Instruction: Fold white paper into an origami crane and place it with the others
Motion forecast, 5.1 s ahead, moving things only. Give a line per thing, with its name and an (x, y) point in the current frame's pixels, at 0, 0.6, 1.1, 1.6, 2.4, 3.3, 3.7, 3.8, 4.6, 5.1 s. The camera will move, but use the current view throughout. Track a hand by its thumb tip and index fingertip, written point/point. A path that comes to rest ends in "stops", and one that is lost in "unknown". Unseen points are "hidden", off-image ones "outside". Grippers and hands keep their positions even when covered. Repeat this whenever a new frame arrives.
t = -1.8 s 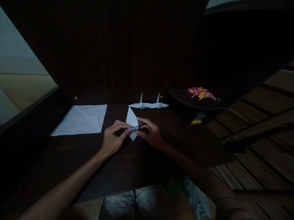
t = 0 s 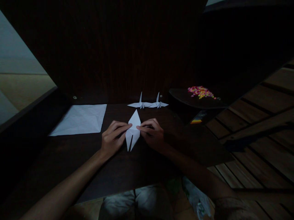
left hand: (129, 131)/(133, 125) (129, 130)/(132, 127) (131, 130)/(130, 129) (135, 131)/(132, 129) (131, 128)/(133, 124) (131, 128)/(133, 125) (133, 129)/(134, 130) (133, 129)/(134, 131) (132, 129)/(133, 130) (135, 132)/(134, 134)

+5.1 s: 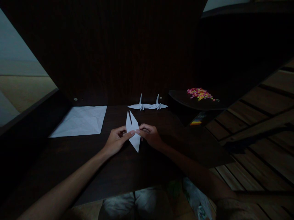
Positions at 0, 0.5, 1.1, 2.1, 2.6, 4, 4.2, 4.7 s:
white origami crane: (133, 131) (134, 133) (134, 134) (133, 136) (137, 137) stops
left hand: (135, 133)/(134, 135) (135, 134)/(134, 135) (135, 135)/(133, 137) (134, 137)/(133, 138) (127, 129)/(129, 130) (129, 134)/(125, 132) (128, 131)/(126, 130) (128, 127)/(127, 124)

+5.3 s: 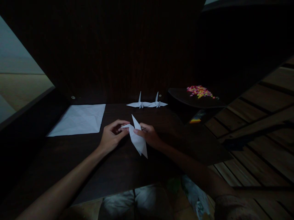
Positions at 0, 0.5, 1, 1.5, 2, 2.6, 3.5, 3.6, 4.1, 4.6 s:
white origami crane: (137, 137) (139, 141) (137, 134) (137, 132) (138, 129) (137, 135) (133, 132) (133, 133) (136, 128) (136, 130)
left hand: (131, 130)/(130, 125) (133, 132)/(133, 132) (129, 127)/(128, 128) (128, 126)/(127, 131) (137, 135)/(135, 131) (137, 135)/(135, 137) (130, 127)/(130, 127) (130, 127)/(130, 127) (135, 133)/(134, 131) (133, 134)/(133, 135)
right hand: (134, 131)/(136, 133) (134, 133)/(138, 136) (134, 132)/(137, 134) (135, 130)/(138, 133) (139, 127)/(138, 127) (137, 129)/(141, 133) (133, 134)/(135, 134) (132, 135)/(134, 135) (137, 127)/(138, 131) (138, 128)/(142, 132)

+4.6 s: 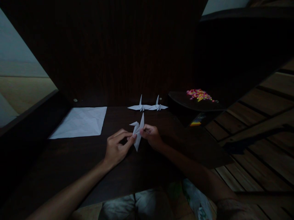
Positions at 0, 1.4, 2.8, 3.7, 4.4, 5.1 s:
white origami crane: (138, 133) (133, 127) (135, 130) stops
left hand: (135, 137)/(135, 138) (132, 135)/(135, 128) (133, 137)/(137, 132) (134, 138)/(137, 131) (133, 138)/(136, 133) (133, 136)/(134, 131)
right hand: (139, 131)/(143, 135) (137, 134)/(134, 129) (138, 135)/(134, 134) (139, 135)/(134, 130) (139, 135)/(135, 135) (141, 133)/(137, 130)

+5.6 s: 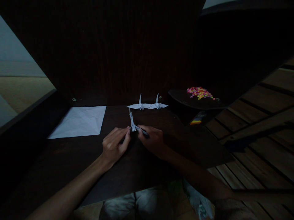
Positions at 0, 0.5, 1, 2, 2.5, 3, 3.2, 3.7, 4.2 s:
right hand: (140, 131)/(138, 128) (139, 131)/(138, 131) (140, 133)/(137, 132) (137, 133)/(136, 129) (139, 132)/(138, 129) (140, 134)/(137, 134) (139, 133)/(137, 133) (139, 131)/(137, 130) (139, 131)/(136, 128)

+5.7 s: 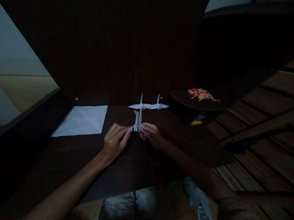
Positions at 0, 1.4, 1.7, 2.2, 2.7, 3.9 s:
white origami crane: (137, 125) (134, 126) (132, 125) (128, 122) (131, 125) (136, 126)
left hand: (130, 131)/(133, 130) (133, 131)/(125, 119) (131, 129)/(126, 119) (128, 128)/(128, 120) (131, 129)/(130, 123) (132, 135)/(131, 134)
right hand: (141, 125)/(139, 128) (140, 127)/(142, 125) (138, 131)/(137, 127) (140, 132)/(138, 130) (142, 131)/(141, 127) (143, 129)/(141, 128)

